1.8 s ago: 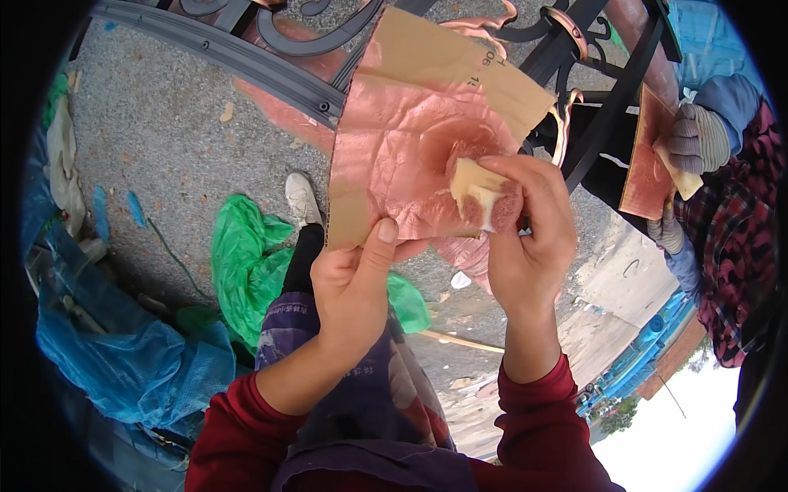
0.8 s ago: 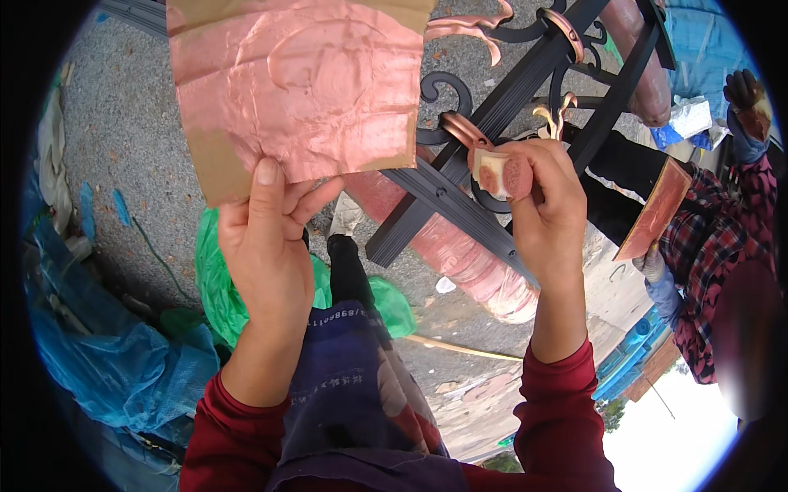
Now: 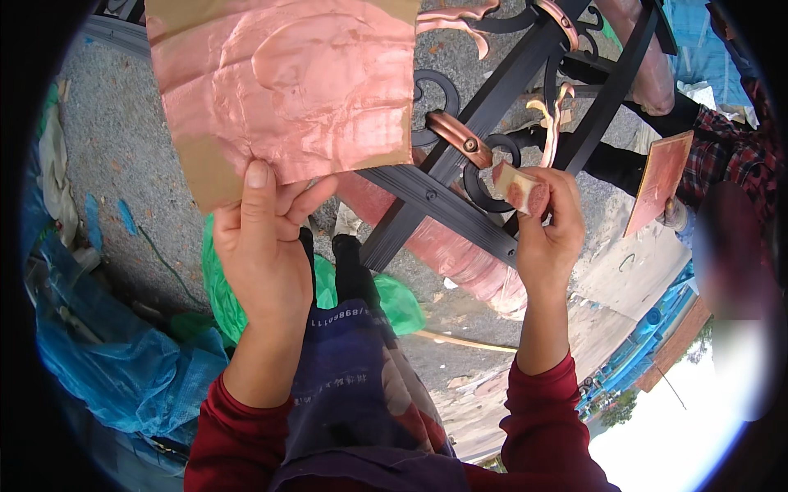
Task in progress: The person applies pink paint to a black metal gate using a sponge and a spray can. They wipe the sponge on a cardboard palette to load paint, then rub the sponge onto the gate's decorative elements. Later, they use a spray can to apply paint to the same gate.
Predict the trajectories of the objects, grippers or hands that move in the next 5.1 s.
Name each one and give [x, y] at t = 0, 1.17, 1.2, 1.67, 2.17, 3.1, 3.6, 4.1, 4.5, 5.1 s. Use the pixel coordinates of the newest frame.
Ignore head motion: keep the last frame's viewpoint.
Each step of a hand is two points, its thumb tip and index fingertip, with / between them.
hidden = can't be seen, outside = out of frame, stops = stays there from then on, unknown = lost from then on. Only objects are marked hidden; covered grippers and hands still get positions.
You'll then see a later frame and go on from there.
cardboard palette with pink paint: [286, 74] [330, 19] [330, 18] [334, 14] [325, 8] [326, 11] [324, 12] [324, 15] [321, 13] [329, 12]
small paint-stained yellow sponge: [520, 188] [562, 158] [556, 156] [514, 135] [516, 140] [583, 90] [570, 98] [594, 59] [587, 61] [560, 89]
left hand: [252, 168]/[267, 144] [286, 94]/[302, 77] [287, 94]/[302, 77] [288, 86]/[303, 69] [281, 84]/[301, 66] [283, 81]/[298, 65] [281, 87]/[299, 72] [274, 87]/[296, 72] [275, 87]/[292, 70] [284, 81]/[300, 66]
right hand: [527, 187]/[526, 173] [566, 151]/[559, 140] [567, 151]/[559, 140] [526, 144]/[525, 118] [527, 148]/[530, 118] [579, 94]/[584, 87] [574, 100]/[577, 90] [595, 73]/[600, 62] [587, 72]/[592, 60] [563, 98]/[570, 83]

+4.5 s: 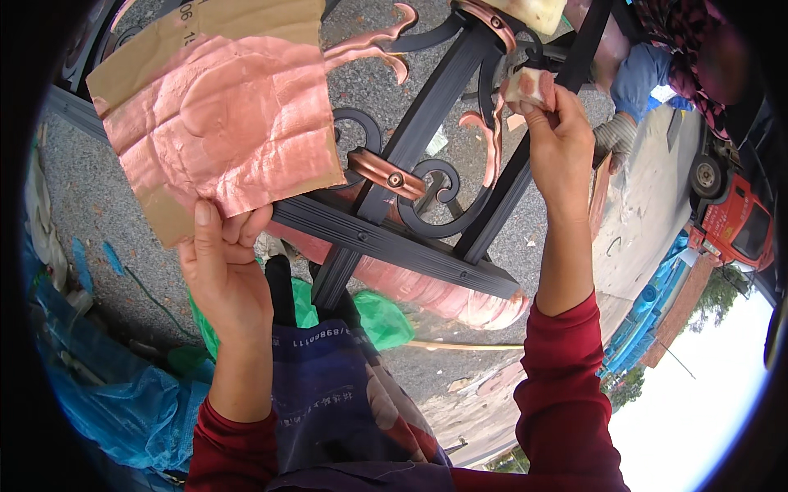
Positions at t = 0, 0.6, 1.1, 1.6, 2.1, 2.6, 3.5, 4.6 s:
cardboard palette with pink paint: [224, 118] [231, 115] [232, 114] [235, 114] [236, 115] [236, 113] [174, 147] [65, 328]
small paint-stained yellow sponge: [529, 89] [494, 132] [537, 138] [548, 128] [528, 128] [539, 119] [441, 206] [442, 360]
left hand: [200, 209]/[212, 184] [205, 202]/[218, 177] [205, 200]/[217, 175] [206, 200]/[217, 172] [207, 198]/[219, 174] [205, 197]/[217, 169] [155, 248]/[167, 215] [98, 401]/[97, 380]
right hand: [529, 103]/[536, 86] [497, 141]/[505, 123] [530, 145]/[537, 133] [543, 138]/[548, 123] [529, 133]/[537, 119] [539, 132]/[545, 117] [468, 200]/[461, 186] [442, 373]/[454, 360]

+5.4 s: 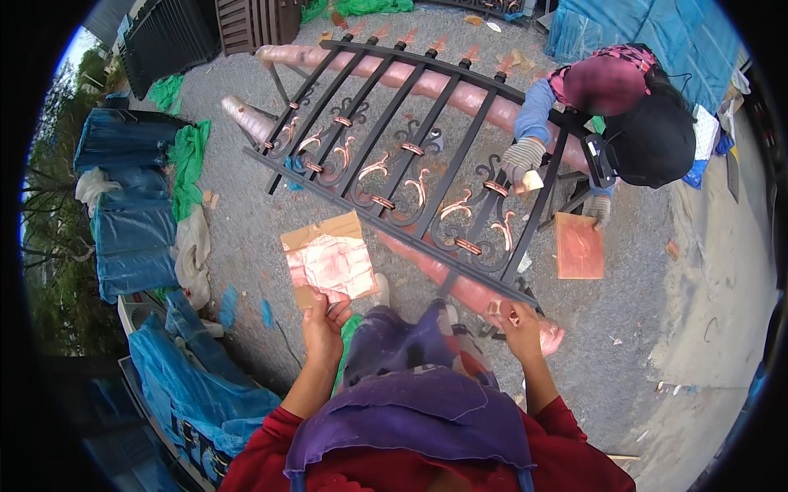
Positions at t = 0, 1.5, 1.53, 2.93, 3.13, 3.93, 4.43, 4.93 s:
cardboard palette with pink paint: [329, 260] [274, 182] [275, 180] [283, 146] stops
small paint-stained yellow sponge: [501, 310] [436, 215] [438, 209] [446, 163] [436, 159] [418, 148] [432, 153] [424, 152]
left hand: [319, 296]/[322, 294] [257, 202]/[261, 206] [259, 201]/[263, 204] [261, 156]/[265, 161] stops
right hand: [501, 320]/[507, 307] [430, 222]/[440, 216] [432, 216]/[442, 210] [437, 165]/[445, 169] [433, 163]/[441, 166] [419, 155]/[424, 152] [428, 158]/[434, 156] [418, 156]/[427, 156]

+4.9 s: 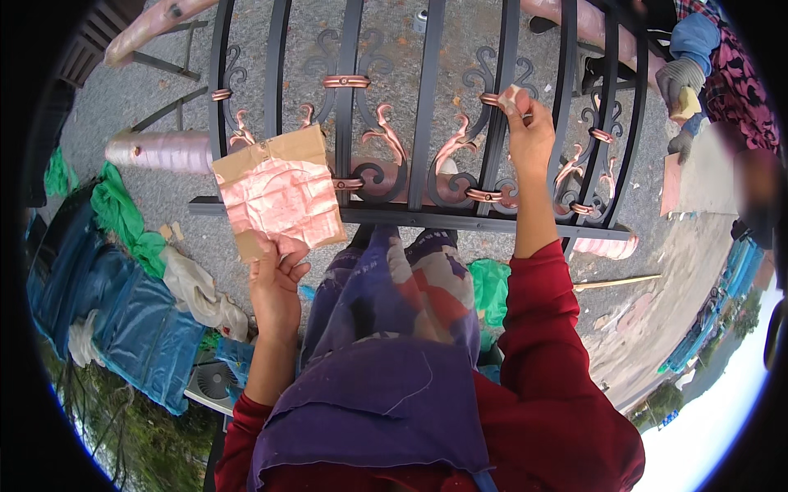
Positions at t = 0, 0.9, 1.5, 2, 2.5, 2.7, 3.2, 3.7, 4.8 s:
cardboard palette with pink paint: [278, 192] [246, 187] [222, 180] [211, 177] [223, 175] [223, 172] [229, 176] stops
small paint-stained yellow sponge: [512, 101] [462, 175] [380, 184] [372, 157] [384, 152] [390, 151] [393, 155] [416, 152] [446, 142]
left hand: [269, 245]/[274, 238] [238, 242]/[246, 234] [217, 239]/[225, 230] [206, 239]/[212, 227] [213, 238]/[223, 224] stops
right hand: [507, 110]/[518, 106] [458, 186]/[468, 178] [384, 199]/[394, 196] [368, 172]/[379, 168] [375, 169]/[388, 168] [381, 167]/[394, 168] [385, 170]/[397, 169] [407, 166]/[419, 160] [438, 150]/[448, 149]

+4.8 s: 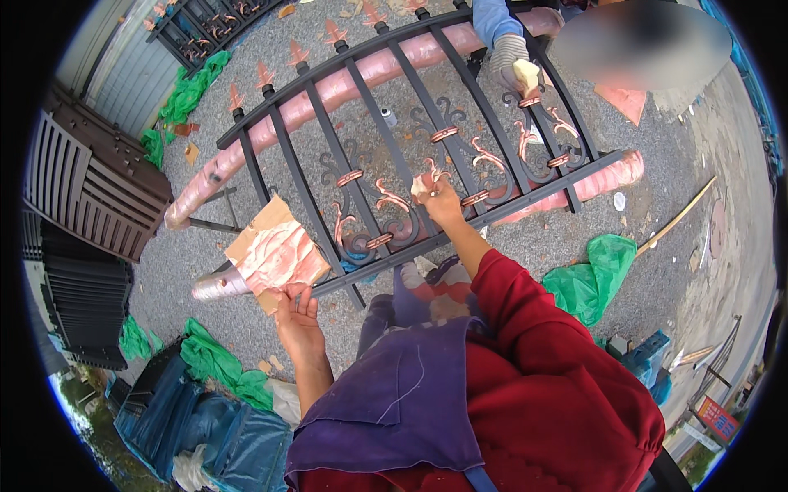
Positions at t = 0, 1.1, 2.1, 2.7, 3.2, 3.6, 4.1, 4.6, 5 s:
cardboard palette with pink paint: [277, 253] [282, 256] [261, 298] [278, 297] [273, 283] [273, 229] [295, 187] [299, 186] [304, 177]
small paint-stained yellow sponge: [422, 186] [424, 191] [444, 211] [450, 201] [514, 211] [535, 214] [488, 249] [464, 255] [394, 185]
left hand: [279, 296]/[284, 289] [285, 299]/[291, 291] [272, 329]/[276, 324] [290, 327]/[293, 320] [285, 313]/[288, 305] [279, 260]/[284, 255] [291, 214]/[297, 213] [296, 211]/[301, 211] [297, 210]/[303, 208]
right hand: [420, 195]/[428, 190] [420, 202]/[426, 189] [443, 220]/[450, 218] [451, 206]/[458, 207] [514, 214]/[516, 217] [532, 217]/[532, 217] [487, 253]/[490, 256] [463, 259]/[465, 263] [394, 203]/[407, 185]

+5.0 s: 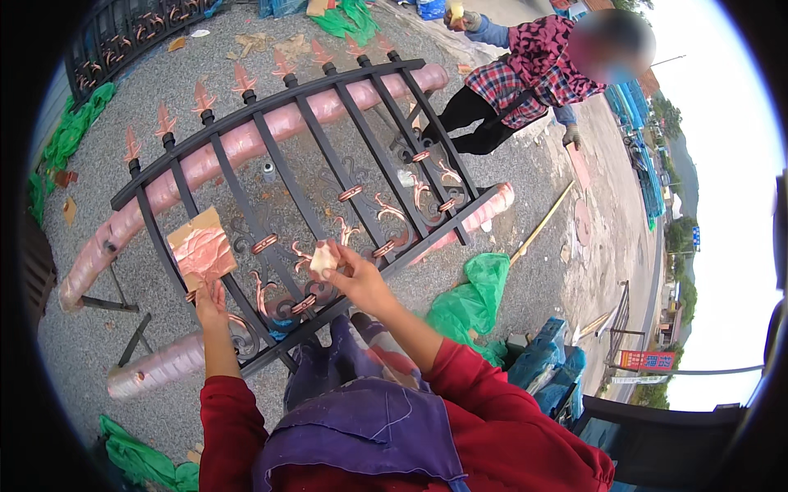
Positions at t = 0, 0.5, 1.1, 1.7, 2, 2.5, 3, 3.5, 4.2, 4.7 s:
cardboard palette with pink paint: [202, 248] [237, 239] [297, 276] [362, 305] [376, 312] [419, 334] [475, 355] [467, 361] [509, 396] [501, 419]
small paint-stained yellow sponge: [324, 258] [325, 301] [389, 311] [424, 327] [429, 339] [451, 379] [511, 376] [493, 370] [509, 404] [501, 427]
left hand: [201, 286]/[204, 283] [224, 271]/[228, 269] [283, 308]/[285, 305] [346, 337]/[344, 336] [354, 337]/[353, 337] [394, 346]/[392, 347] [458, 360]/[453, 362] [458, 354]/[453, 357] [509, 387]/[503, 388] [501, 411]/[495, 410]
right hand: [331, 276]/[334, 256] [328, 316]/[331, 307] [393, 325]/[393, 314] [429, 335]/[426, 327] [433, 345]/[431, 340] [454, 385]/[452, 382] [506, 384]/[513, 381] [489, 382]/[499, 381] [470, 426]/[471, 425] [471, 446]/[471, 446]

